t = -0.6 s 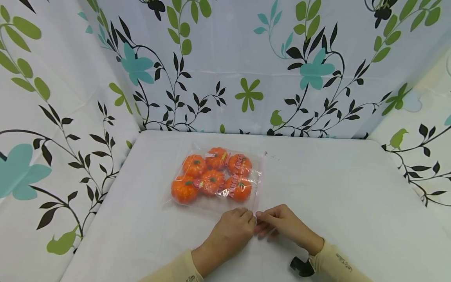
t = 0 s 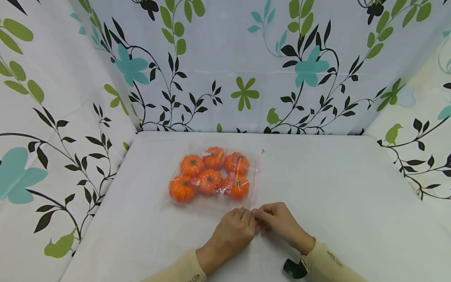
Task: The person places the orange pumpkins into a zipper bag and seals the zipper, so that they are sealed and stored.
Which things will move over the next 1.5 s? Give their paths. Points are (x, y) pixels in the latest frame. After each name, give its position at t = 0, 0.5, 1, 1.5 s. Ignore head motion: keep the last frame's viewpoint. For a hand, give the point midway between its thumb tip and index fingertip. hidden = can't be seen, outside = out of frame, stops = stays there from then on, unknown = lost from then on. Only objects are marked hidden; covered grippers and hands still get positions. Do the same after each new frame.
right hand: (248, 215) (249, 204) (251, 187) (261, 170)

